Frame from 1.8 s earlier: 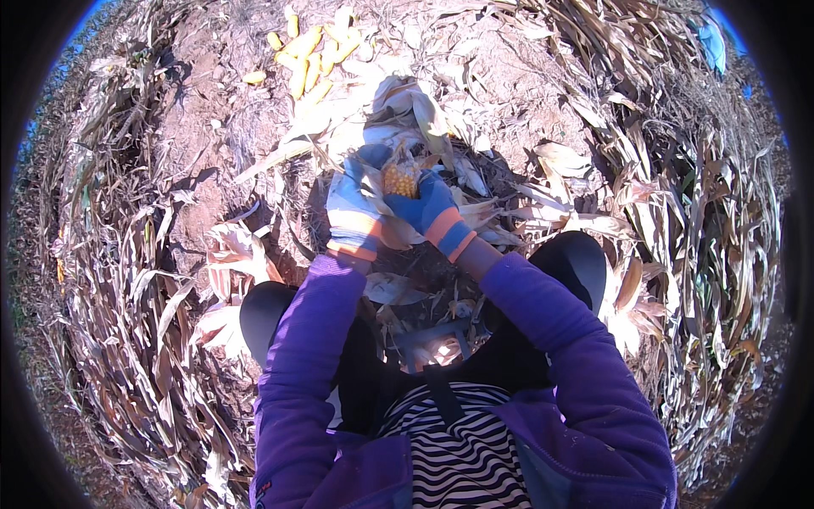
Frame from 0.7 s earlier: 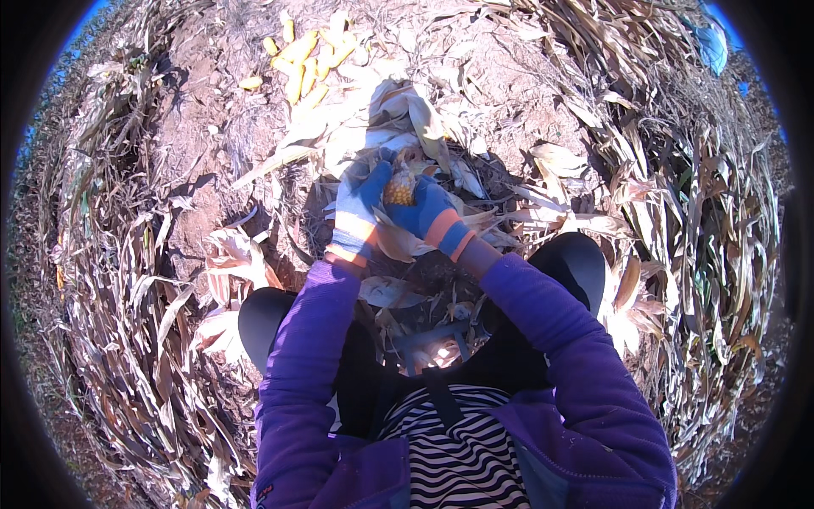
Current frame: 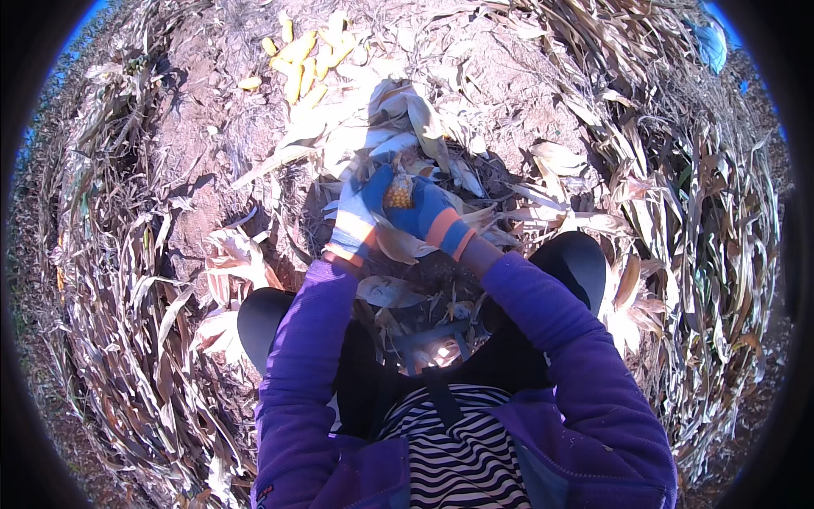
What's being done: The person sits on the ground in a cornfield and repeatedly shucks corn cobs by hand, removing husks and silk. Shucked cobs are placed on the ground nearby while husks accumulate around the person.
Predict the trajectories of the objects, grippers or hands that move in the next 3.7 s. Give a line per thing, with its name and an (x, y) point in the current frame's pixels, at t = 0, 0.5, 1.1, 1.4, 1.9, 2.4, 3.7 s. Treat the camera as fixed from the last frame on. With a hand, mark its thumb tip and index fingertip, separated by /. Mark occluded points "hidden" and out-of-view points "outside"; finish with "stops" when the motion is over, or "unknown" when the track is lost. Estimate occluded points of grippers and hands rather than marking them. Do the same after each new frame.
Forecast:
yellow corn cob: (399, 191) (386, 197) (400, 193) (386, 198) stops
left hand: (387, 171)/(385, 157) (373, 177)/(373, 166) (388, 172)/(391, 161) (371, 177)/(374, 167) (379, 178)/(376, 169) (379, 176)/(380, 170) (345, 170)/(364, 176)
right hand: (395, 186)/(388, 185) (374, 207)/(372, 198) (386, 203)/(387, 195) (370, 217)/(385, 200) stops

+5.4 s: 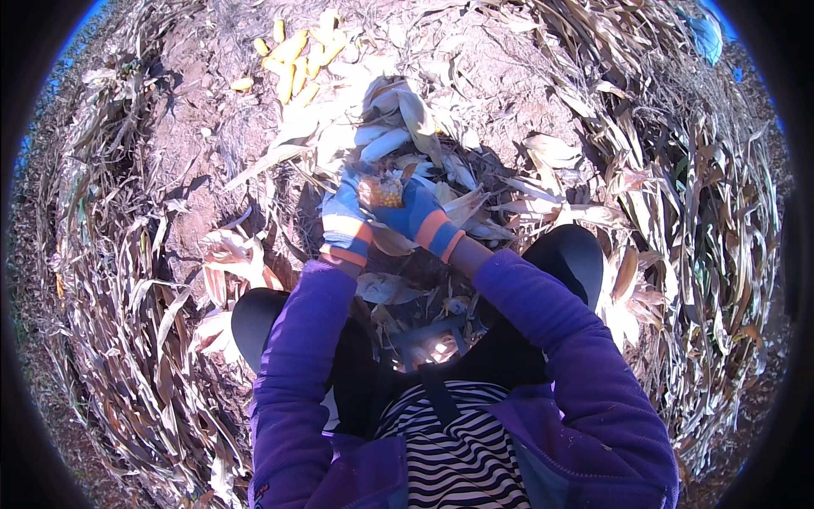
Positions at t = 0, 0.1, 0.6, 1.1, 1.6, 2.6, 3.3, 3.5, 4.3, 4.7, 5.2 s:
pale dry corn husk: (390, 234) (391, 234) (387, 231) (387, 232) (389, 232) (391, 235) (394, 236) (392, 237) (387, 230) (383, 223) (373, 218)
left hand: (341, 166)/(362, 170) (341, 165)/(362, 169) (339, 165)/(360, 165) (340, 166)/(363, 166) (350, 168)/(369, 172) (344, 168)/(365, 169) (349, 167)/(370, 172) (347, 170)/(369, 173) (394, 213)/(353, 169) (369, 178)/(357, 172) (345, 173)/(350, 171)
right hand: (373, 209)/(391, 191) (373, 209)/(391, 191) (374, 208)/(385, 184) (373, 207)/(385, 186) (373, 208)/(386, 187) (373, 212)/(390, 192) (372, 208)/(395, 196) (373, 212)/(392, 194) (374, 206)/(386, 187) (374, 203)/(386, 181) (378, 189)/(385, 175)

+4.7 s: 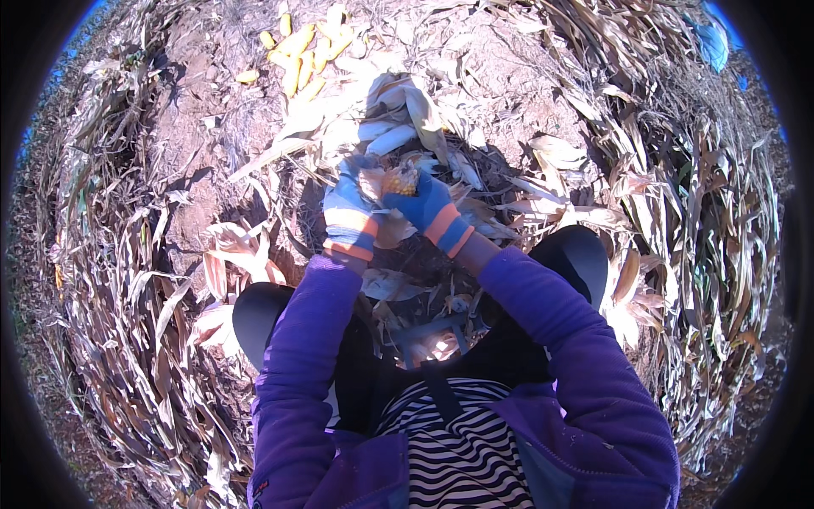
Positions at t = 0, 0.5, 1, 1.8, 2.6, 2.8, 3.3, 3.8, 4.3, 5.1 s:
yellow corn cob: (401, 182) (399, 176) (405, 170) (405, 174) (454, 165) (448, 170) (457, 161) (434, 173) (430, 180) (413, 216)
pale dry corn husk: (389, 219) (379, 213) (375, 208) (387, 216) (373, 205) (366, 199) (390, 158) (369, 170) (364, 202) (341, 214)
left hand: (376, 173)/(364, 167) (352, 168)/(356, 166) (336, 163)/(333, 162) (344, 155)/(361, 157) (287, 182)/(308, 178) (272, 174)/(289, 168) (335, 176)/(294, 145) (415, 220)/(403, 178) (406, 220)/(390, 195) (374, 234)/(367, 216)
right hand: (381, 198)/(392, 177) (385, 184)/(392, 171) (395, 180)/(396, 166) (390, 182)/(398, 160) (501, 120)/(493, 122) (491, 125)/(492, 127) (496, 124)/(500, 125) (472, 132)/(475, 136) (468, 137)/(466, 138) (446, 209)/(444, 194)

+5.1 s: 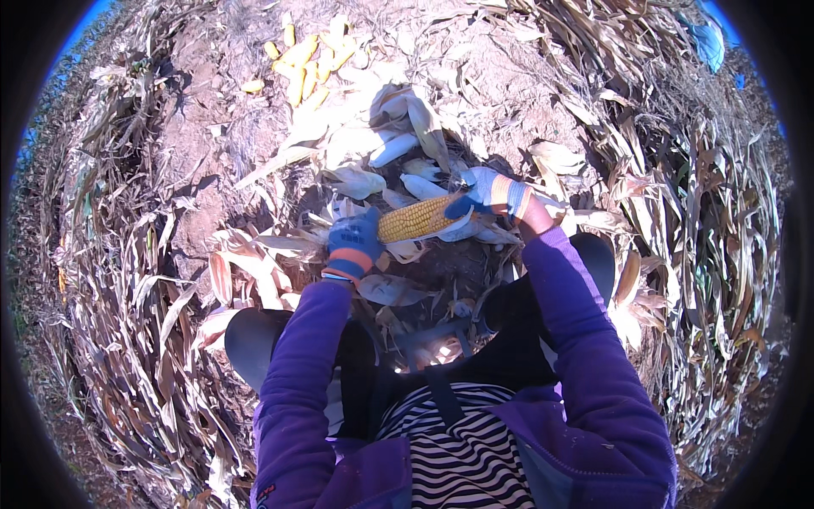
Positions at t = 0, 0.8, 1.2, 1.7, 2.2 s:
yellow corn cob: (421, 219) (408, 222) (403, 215) (394, 217) (392, 212)
pale dry corn husk: (350, 216) (335, 216) (313, 222) (198, 249) hidden
left hand: (382, 237)/(375, 219) (373, 217)/(362, 207) (357, 207)/(351, 190) (232, 222)/(231, 199) (272, 233)/(250, 191)
right hand: (453, 212)/(451, 198) (426, 239)/(438, 216) (422, 226)/(416, 214) (418, 224)/(404, 205) (419, 219)/(400, 207)

